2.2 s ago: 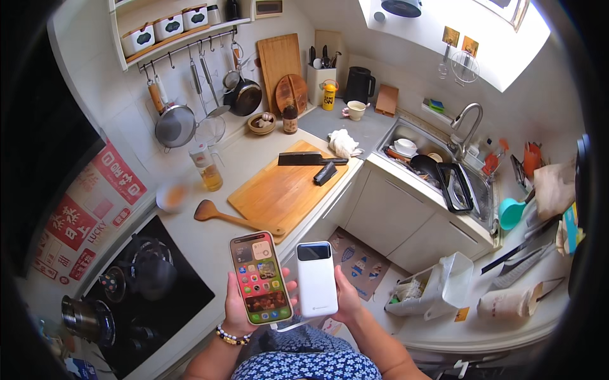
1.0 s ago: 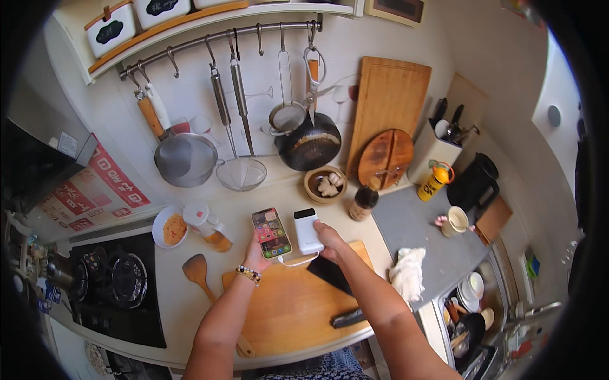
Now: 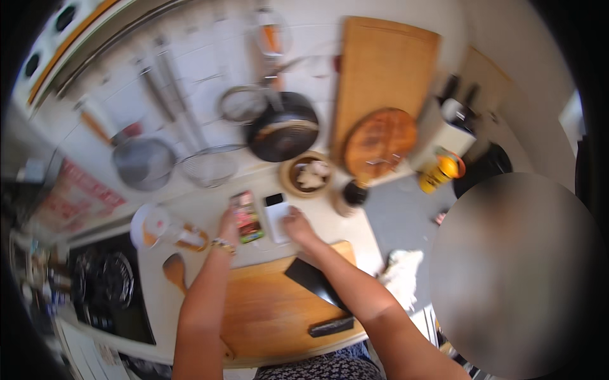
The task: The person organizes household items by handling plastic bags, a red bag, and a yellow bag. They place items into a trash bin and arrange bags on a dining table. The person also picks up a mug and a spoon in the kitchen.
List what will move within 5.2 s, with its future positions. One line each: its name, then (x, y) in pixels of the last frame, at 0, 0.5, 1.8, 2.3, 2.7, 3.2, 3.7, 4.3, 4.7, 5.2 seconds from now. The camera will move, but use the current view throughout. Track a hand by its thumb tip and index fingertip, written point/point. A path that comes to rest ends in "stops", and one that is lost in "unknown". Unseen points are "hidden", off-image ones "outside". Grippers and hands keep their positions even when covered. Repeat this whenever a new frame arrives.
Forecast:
smartphone with lit screen: (246, 218) (260, 234) hidden hidden hidden hidden hidden hidden hidden hidden
white power bank: (278, 218) (291, 228) hidden hidden hidden hidden hidden hidden hidden hidden
left hand: (232, 204)/(244, 204) (275, 255)/(276, 237) (470, 364)/(479, 355) unknown
right hand: (284, 217)/(290, 208) (386, 340)/(398, 327) outside unknown

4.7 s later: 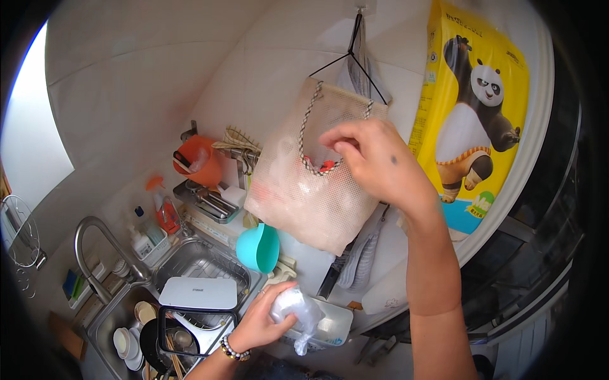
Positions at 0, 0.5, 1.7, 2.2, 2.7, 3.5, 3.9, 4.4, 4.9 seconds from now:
translucent plastic bag with green print: (297, 312) (320, 247) (347, 125) (328, 153) (328, 153) (328, 153) (328, 153) (328, 153) (339, 134)
red plastic bag with black handles: (327, 166) (333, 142) (436, 166) (335, 304) (302, 330) (308, 330) (311, 354) (290, 296) (264, 271)
left hand: (295, 316)/(293, 285) (306, 256)/(324, 234) (349, 158)/(350, 149) (335, 324)/(334, 284) (294, 341)/(290, 317) (309, 337)/(309, 320) (304, 328)/(306, 332) (280, 294)/(282, 267) (292, 233)/(283, 191)
right hand: (343, 149)/(330, 143) (352, 135)/(358, 127) (451, 175)/(454, 149) (341, 315)/(349, 294) (332, 318)/(328, 307) (305, 337)/(312, 318) (314, 339)/(313, 335) (346, 151)/(335, 136) (338, 83)/(345, 98)

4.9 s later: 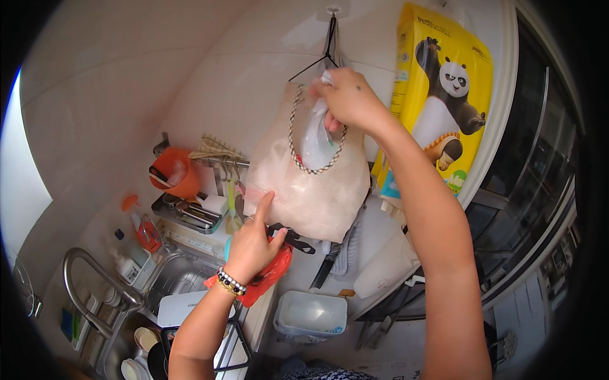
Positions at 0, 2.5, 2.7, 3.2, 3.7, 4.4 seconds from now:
translucent plastic bag with green print: (319, 133) (398, 344) (353, 338) (320, 317) (317, 316) (311, 319)
left hand: (282, 233)/(268, 193) (367, 370)/(361, 370) (311, 344)/(307, 346) (321, 324)/(319, 294) (283, 310)/(285, 308) (297, 337)/(295, 336)
right hand: (315, 85)/(321, 98) (436, 314)/(431, 320) (410, 304)/(406, 310) (344, 311)/(338, 314) (358, 322)/(357, 322) (335, 328)/(331, 318)

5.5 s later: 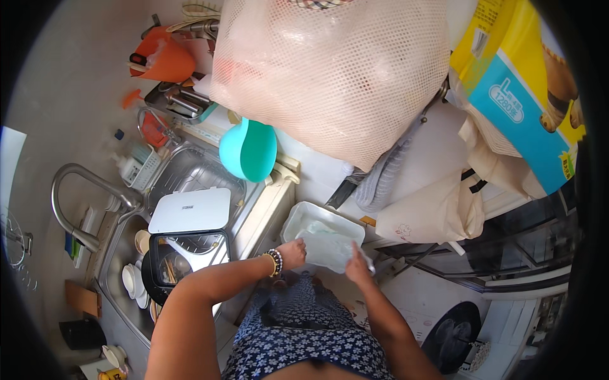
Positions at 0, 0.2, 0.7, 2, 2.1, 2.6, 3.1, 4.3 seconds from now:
translucent plastic bag with green print: (327, 249) (327, 244) (336, 293) (335, 275) (346, 306) (341, 314) (349, 286) (338, 277)
left hand: (294, 257)/(290, 254) (297, 249)/(288, 242) (198, 320)/(172, 303) (262, 279)/(265, 239) (226, 334)/(214, 258) outside/(120, 305) (244, 330)/(258, 264) (320, 295)/(324, 273)
right hand: (347, 259)/(350, 243) (363, 264)/(368, 242) (437, 358)/(464, 283) (412, 327)/(416, 272) (446, 375)/(468, 301) outside/(473, 359) (440, 347)/(447, 289) (339, 238)/(349, 231)

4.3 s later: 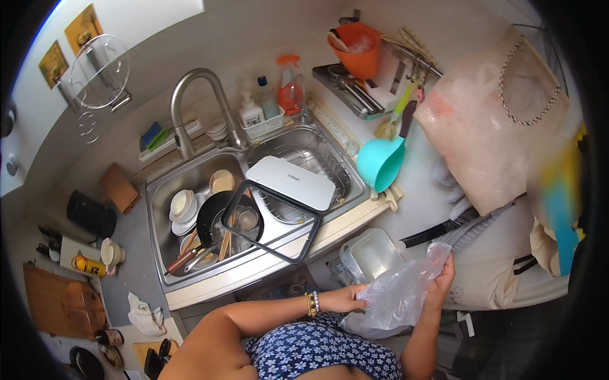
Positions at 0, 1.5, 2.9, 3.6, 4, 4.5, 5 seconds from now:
clear plastic bag: hidden hidden (532, 80) (412, 250) (377, 278) (388, 276) (379, 287)
left hand: (367, 307)/(378, 292) (110, 246)/(101, 231) (438, 139)/(423, 100) (415, 238)/(420, 217) (354, 235)/(360, 238) (368, 251)/(362, 258) (355, 249)/(359, 250)
right hand: (424, 263)/(434, 261) (358, 291)/(364, 266) (553, 68)/(553, 76) (411, 260)/(440, 235) (408, 294)/(408, 294) (405, 302)/(405, 296) (413, 318)/(413, 312)

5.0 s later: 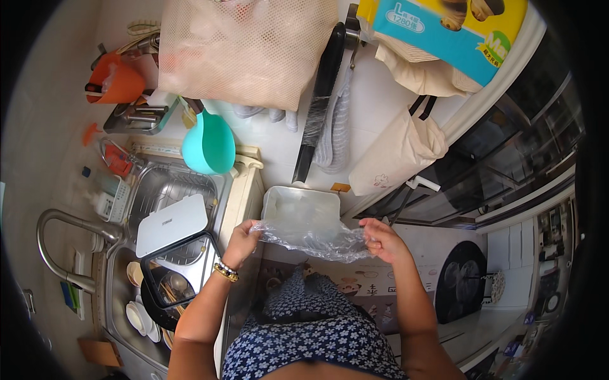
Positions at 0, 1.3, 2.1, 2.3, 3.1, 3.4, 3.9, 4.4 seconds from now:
clear plastic bag: (309, 237) (313, 224) (303, 215) (307, 213) (308, 221) (303, 217) stops
left hand: (260, 229)/(264, 226) (271, 217)/(270, 217) (283, 212)/(280, 197) (276, 208)/(275, 194) (268, 212)/(270, 221) (267, 217)/(270, 221) (263, 222)/(265, 224) (264, 224)/(263, 226)
right hand: (366, 230)/(361, 226) (358, 232)/(354, 225) (328, 227)/(323, 212) (336, 217)/(337, 200) (342, 220)/(345, 214) (335, 243)/(336, 224) (340, 239)/(342, 235) (343, 242)/(344, 236)

